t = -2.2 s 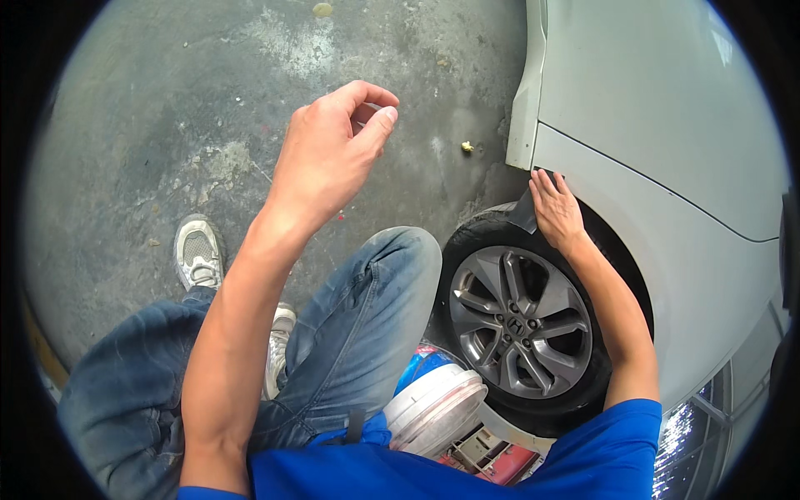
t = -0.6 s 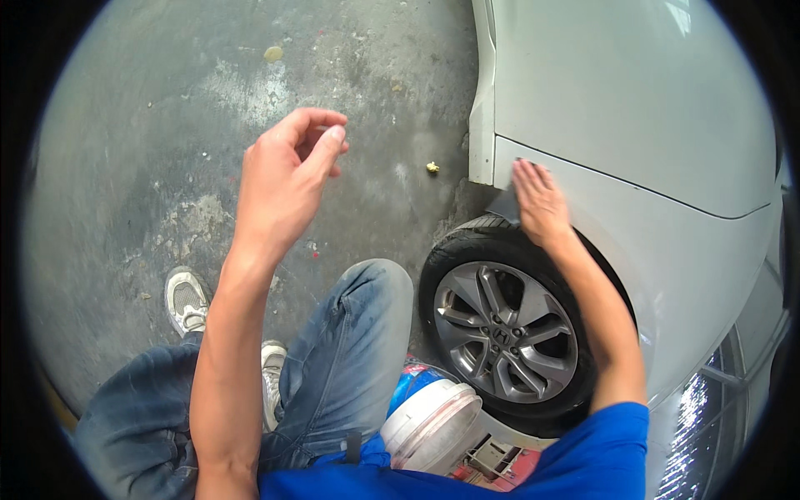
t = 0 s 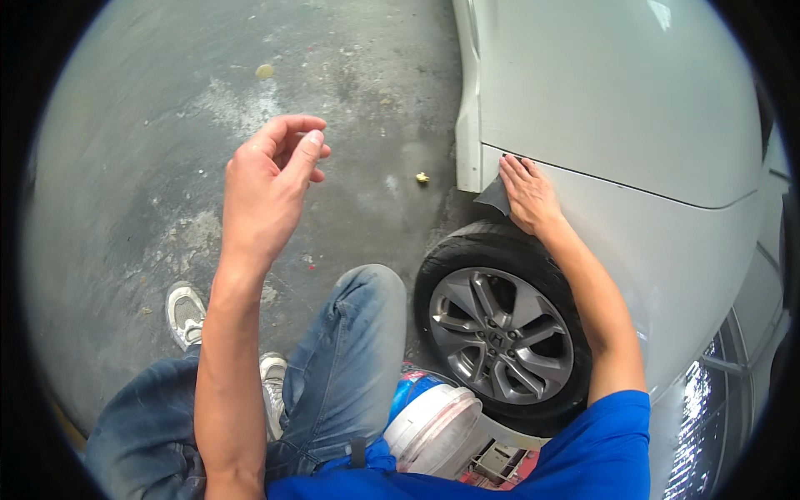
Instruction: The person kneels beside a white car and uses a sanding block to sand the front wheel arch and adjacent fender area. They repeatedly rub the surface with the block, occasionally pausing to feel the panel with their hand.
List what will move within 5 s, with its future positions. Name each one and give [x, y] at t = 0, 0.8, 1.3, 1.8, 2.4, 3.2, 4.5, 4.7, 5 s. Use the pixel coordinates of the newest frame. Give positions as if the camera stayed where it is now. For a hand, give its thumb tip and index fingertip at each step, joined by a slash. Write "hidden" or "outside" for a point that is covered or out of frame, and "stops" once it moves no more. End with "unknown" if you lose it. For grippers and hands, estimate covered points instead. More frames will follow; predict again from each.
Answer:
black sanding block with sandpaper: [510, 186] [607, 291] [510, 323] [518, 370] [524, 419] [502, 233] [589, 231] [552, 210] [506, 192]
left hand: [321, 134]/[324, 129] [439, 138]/[438, 131] [610, 200]/[612, 191] [680, 307]/[698, 304] [591, 261]/[624, 256] [488, 213]/[482, 210] [504, 244]/[491, 218] [503, 241]/[493, 214] [496, 253]/[492, 217]
right hand: [514, 199]/[505, 166] [605, 297]/[612, 259] [502, 332]/[504, 308] [364, 372]/[359, 364] [541, 428]/[534, 413] [520, 272]/[516, 244] [584, 238]/[582, 203] [549, 219]/[548, 188] [505, 201]/[504, 173]

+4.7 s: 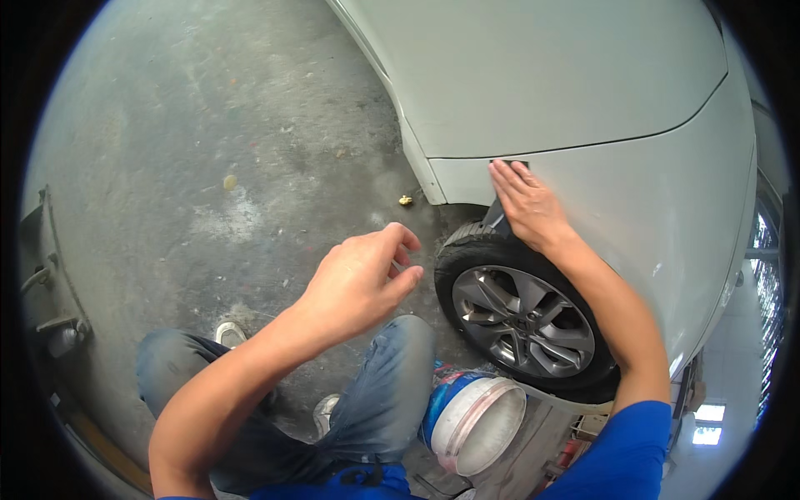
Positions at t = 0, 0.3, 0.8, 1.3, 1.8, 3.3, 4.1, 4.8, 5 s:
black sanding block with sandpaper: [509, 194] [469, 190] [443, 190] [525, 192] [586, 201] [649, 199] [682, 172] [671, 163] [686, 156]
left hand: [416, 273]/[407, 251] [405, 290]/[397, 260] [382, 288]/[376, 257] [393, 260]/[391, 234] [402, 238]/[401, 221] [361, 203]/[360, 189] [367, 203]/[366, 187] [349, 194]/[352, 178] [352, 195]/[354, 179]
right hand: [509, 204]/[498, 174] [470, 199]/[460, 173] [442, 195]/[433, 172] [531, 203]/[518, 168] [597, 204]/[608, 164] [647, 215]/[669, 172] [650, 141]/[691, 135] [651, 134]/[682, 120] [649, 125]/[685, 117]

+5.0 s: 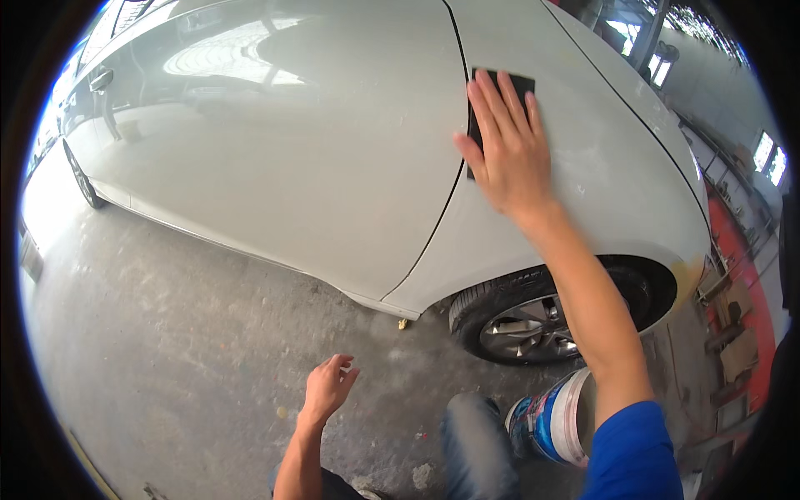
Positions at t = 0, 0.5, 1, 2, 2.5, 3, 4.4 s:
black sanding block with sandpaper: [501, 125] [485, 182] [486, 168] [487, 231] [656, 223] [617, 189] [515, 73]
left hand: [351, 374]/[344, 361] [346, 375]/[339, 364] [344, 376]/[336, 365] [350, 376]/[343, 364] [353, 330]/[352, 325] [493, 98]/[484, 48] [493, 181]/[470, 127]
right hand: [451, 148]/[466, 97] [448, 190]/[460, 141] [447, 172]/[466, 123] [440, 243]/[467, 200] [623, 213]/[654, 189] [591, 231]/[597, 179] [483, 122]/[488, 63]

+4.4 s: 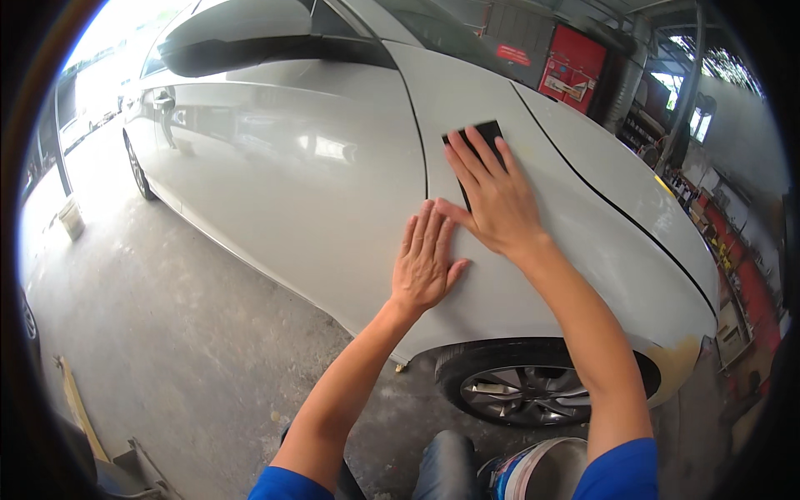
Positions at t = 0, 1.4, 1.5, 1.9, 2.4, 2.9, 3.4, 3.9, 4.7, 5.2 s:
black sanding block with sandpaper: [481, 167] [464, 202] [465, 183] [462, 209] [497, 204] [492, 183] [455, 149] [460, 201] [460, 186] [561, 244]
left hand: [463, 262]/[444, 215] [443, 306]/[435, 269] [444, 307]/[436, 270] [440, 307]/[433, 270] [436, 309]/[429, 271] [438, 307]/[430, 269] [443, 309]/[437, 271] [439, 308]/[432, 270] [428, 308]/[428, 270] [424, 314]/[418, 270]
right hand: [447, 214]/[457, 159] [424, 215]/[440, 167] [421, 205]/[439, 159] [419, 227]/[440, 181] [462, 219]/[468, 169] [452, 200]/[463, 149] [418, 169]/[428, 122] [428, 218]/[440, 174] [428, 223]/[438, 173] [494, 263]/[551, 210]

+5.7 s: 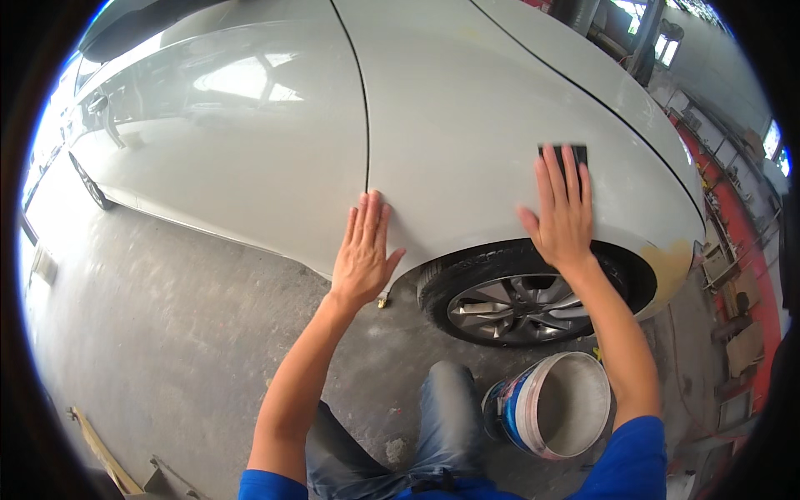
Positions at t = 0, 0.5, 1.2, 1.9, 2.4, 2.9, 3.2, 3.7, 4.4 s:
black sanding block with sandpaper: [562, 185] [462, 203] [415, 185] [418, 179] [453, 129] [576, 200] [491, 212] [405, 255] [430, 233]
left hand: [402, 252]/[383, 205] [378, 372]/[368, 340] [363, 362]/[347, 330] [349, 348]/[329, 321] [345, 346]/[330, 320] unknown
right hand: [517, 202]/[537, 153] [412, 215]/[438, 169] [364, 199]/[395, 157] [372, 194]/[393, 154] [385, 149]/[417, 99] [524, 207]/[570, 175] [484, 250]/[470, 211] [416, 265]/[390, 253] [458, 255]/[421, 233]

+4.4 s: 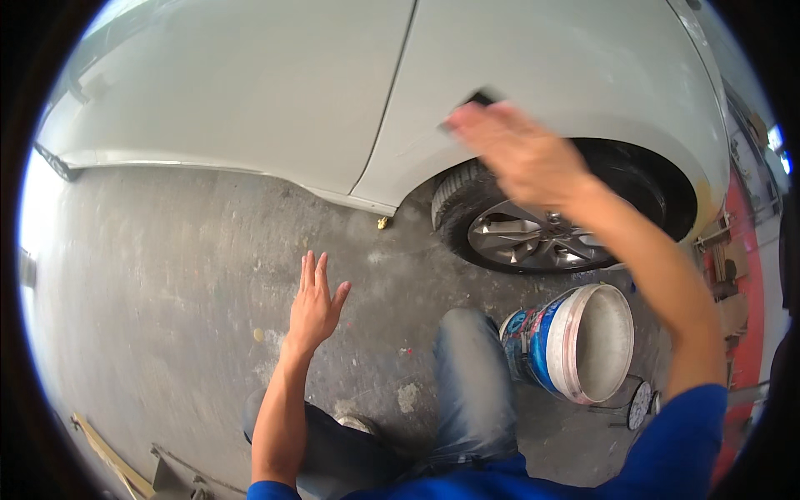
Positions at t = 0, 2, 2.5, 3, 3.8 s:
black sanding block with sandpaper: [481, 124] [545, 124] hidden hidden hidden
right hand: [516, 156]/[472, 122] [560, 159]/[533, 122] unknown

